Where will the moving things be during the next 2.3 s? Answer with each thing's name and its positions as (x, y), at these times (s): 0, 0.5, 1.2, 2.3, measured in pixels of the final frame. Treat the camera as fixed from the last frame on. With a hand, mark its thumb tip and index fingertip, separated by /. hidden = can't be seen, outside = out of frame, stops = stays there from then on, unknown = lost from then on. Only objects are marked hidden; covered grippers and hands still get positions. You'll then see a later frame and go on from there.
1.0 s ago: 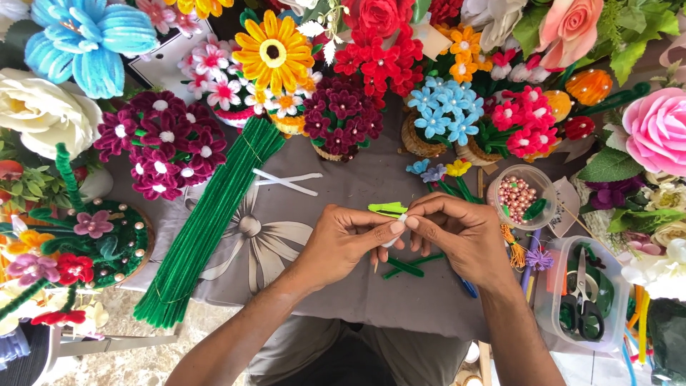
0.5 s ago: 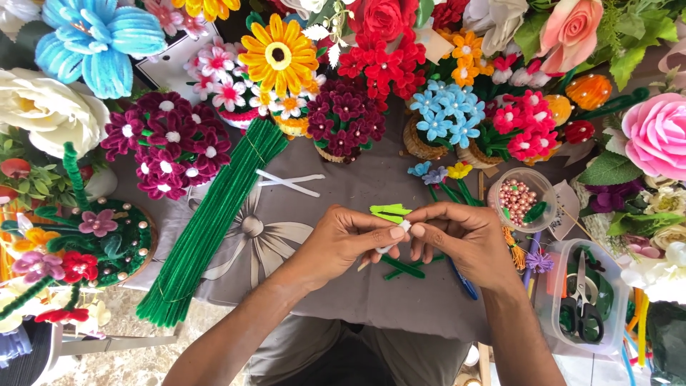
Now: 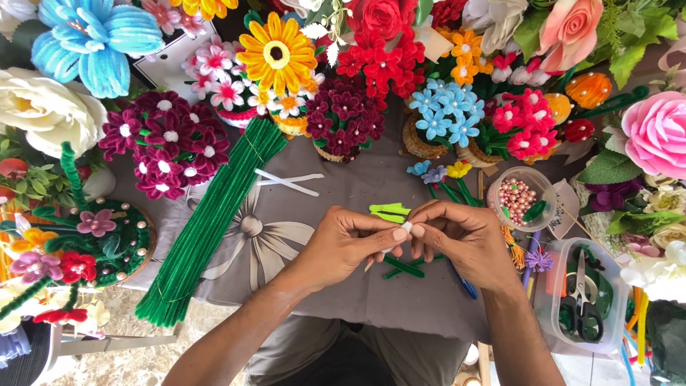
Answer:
white pipe cleaner piece: (404, 228) (404, 226) (408, 242) (401, 230)
left hand: (404, 237)/(410, 230) (403, 235)/(409, 225) (407, 246)/(416, 242) (399, 240)/(406, 235)

